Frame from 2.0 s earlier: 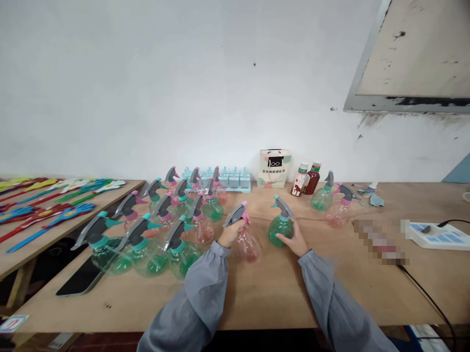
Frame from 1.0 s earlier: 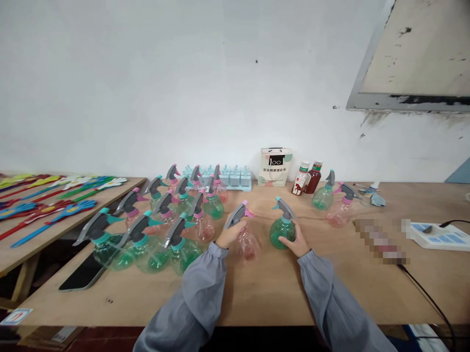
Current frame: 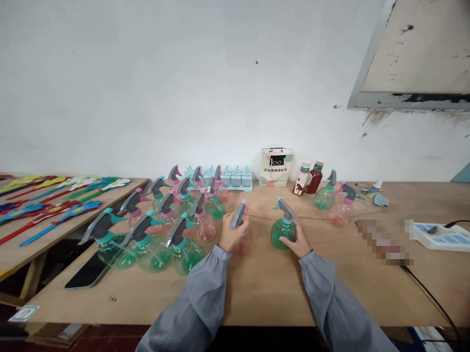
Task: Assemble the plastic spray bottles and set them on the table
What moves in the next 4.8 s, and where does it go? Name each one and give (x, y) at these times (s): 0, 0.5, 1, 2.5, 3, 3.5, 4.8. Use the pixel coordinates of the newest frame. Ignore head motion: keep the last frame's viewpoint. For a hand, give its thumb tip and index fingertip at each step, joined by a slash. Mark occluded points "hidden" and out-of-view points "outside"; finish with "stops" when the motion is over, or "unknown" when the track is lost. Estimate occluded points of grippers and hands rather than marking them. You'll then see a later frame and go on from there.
pink spray bottle: (242, 233) (245, 213) (245, 189) stops
green spray bottle: (284, 228) (283, 227) (283, 231) (242, 243) (244, 245) (244, 252) (249, 244)
pink spray bottle: (342, 208) (342, 208) (342, 208) (342, 208) (300, 228) (288, 235) (287, 236)
left hand: (246, 218)/(247, 215) (253, 222)/(238, 209) (253, 197)/(237, 188) (253, 225)/(252, 218) (248, 226)/(254, 218) (251, 232)/(258, 229) (248, 223)/(253, 225)
right hand: (279, 236)/(287, 219) (278, 236)/(286, 219) (277, 239)/(284, 221) (337, 206)/(360, 203) (296, 235)/(304, 220) (287, 245)/(293, 226) (285, 245)/(292, 226)

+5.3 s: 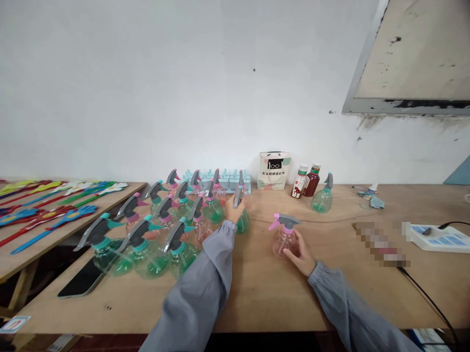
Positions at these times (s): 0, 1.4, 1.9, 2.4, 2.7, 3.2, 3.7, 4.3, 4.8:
pink spray bottle: (285, 240) (273, 246) (261, 250) (248, 256) (245, 254) (247, 250) (244, 253) (240, 254) (239, 245)
green spray bottle: (322, 197) (322, 197) (322, 197) (315, 202) (299, 231) (286, 244) stops
left hand: (245, 198)/(244, 195) (281, 241)/(264, 219) unknown
right hand: (284, 248)/(290, 229) (264, 261)/(278, 238) (321, 190)/(334, 190) (311, 193)/(316, 194) (298, 225)/(296, 220) (284, 237)/(282, 233) (282, 236)/(281, 231) (278, 236)/(279, 219) (282, 232)/(280, 218)

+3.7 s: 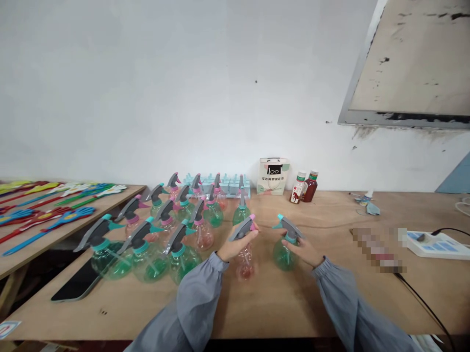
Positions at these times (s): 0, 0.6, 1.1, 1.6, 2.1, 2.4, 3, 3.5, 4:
pink spray bottle: (245, 256) (240, 257) (239, 249) (240, 244) (243, 243) stops
green spray bottle: (285, 248) (286, 250) (287, 248) (283, 243) (282, 241) (282, 246) (277, 242) stops
left hand: (258, 228)/(255, 234) (256, 231)/(252, 234) (253, 228)/(250, 226) (250, 235)/(242, 223) (251, 241)/(243, 229) (250, 242)/(244, 230) (250, 241)/(244, 232) stops
right hand: (281, 241)/(280, 236) (278, 240)/(278, 223) (282, 236)/(279, 222) (278, 230)/(273, 218) (279, 228)/(275, 218) (285, 225)/(282, 221) (278, 222)/(273, 214) (274, 222)/(272, 217) (277, 221)/(276, 221)

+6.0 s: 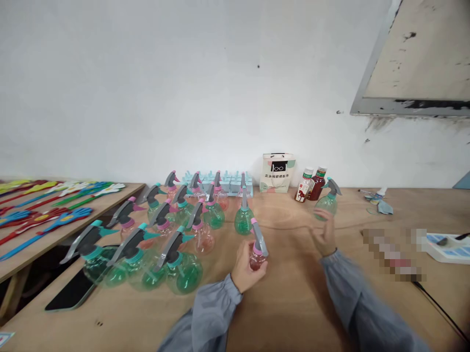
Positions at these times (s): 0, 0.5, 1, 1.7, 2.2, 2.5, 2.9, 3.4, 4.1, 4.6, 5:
green spray bottle: (244, 216) (244, 216) (243, 219) (242, 231) stops
pink spray bottle: (257, 255) (275, 261) (279, 255) (276, 250) (275, 247) (274, 251) (272, 250) (305, 248) (344, 221) stops
left hand: (262, 261)/(257, 245) (250, 245)/(248, 231) (250, 227)/(237, 212) (248, 240)/(235, 222) stops
right hand: (306, 225)/(313, 211) (265, 251)/(259, 231) (272, 228)/(262, 221) (276, 227)/(269, 222) (281, 224)/(276, 217) (278, 228)/(272, 220) (273, 228)/(264, 219) (306, 215)/(305, 214) (346, 200)/(348, 201) (341, 198)/(345, 197) (337, 204)/(351, 197)

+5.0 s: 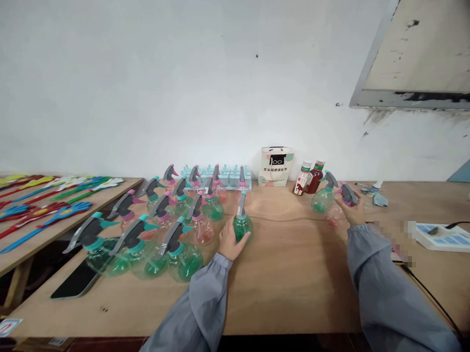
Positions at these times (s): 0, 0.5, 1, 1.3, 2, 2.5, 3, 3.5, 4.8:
pink spray bottle: (242, 186) (242, 186) (245, 194) (244, 189) (239, 225) stops
green spray bottle: (242, 223) (262, 233) (280, 243) (281, 244) (276, 239) (275, 242) (270, 243) (269, 244) (362, 242)
left hand: (246, 232)/(234, 215) (273, 249)/(254, 228) (250, 201)/(240, 194) (249, 194)/(236, 188) (245, 236)/(232, 220) stops
right hand: (334, 197)/(348, 190) (278, 236)/(285, 207) (273, 229)/(269, 213) (272, 231)/(268, 214) (272, 214)/(265, 205) (272, 214)/(264, 207) (267, 216)/(261, 210) (265, 219)/(260, 213) (362, 219)/(364, 218)

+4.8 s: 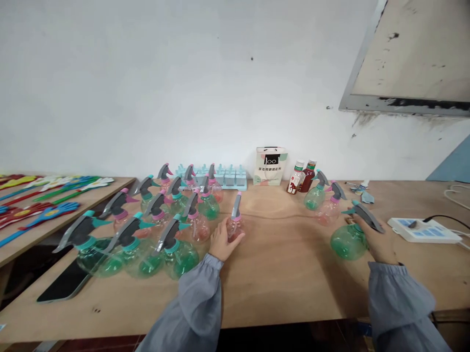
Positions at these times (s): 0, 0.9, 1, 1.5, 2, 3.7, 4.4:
pink spray bottle: (234, 224) (234, 223) (235, 223) (245, 232) (260, 242) (260, 238) (264, 241)
green spray bottle: (179, 253) (179, 253) (179, 253) (179, 253) (179, 253) (229, 217) (229, 217)
left hand: (240, 234)/(228, 217) (241, 234)/(229, 218) (240, 234)/(228, 218) (252, 247)/(239, 224) (217, 249)/(199, 243) (236, 222)/(226, 211) (236, 222)/(226, 211)
right hand: (350, 214)/(352, 214) (348, 207)/(353, 207) (348, 208)/(360, 204) (282, 230)/(288, 213) (253, 230)/(250, 210) (257, 214)/(251, 211) (259, 217)/(256, 215)

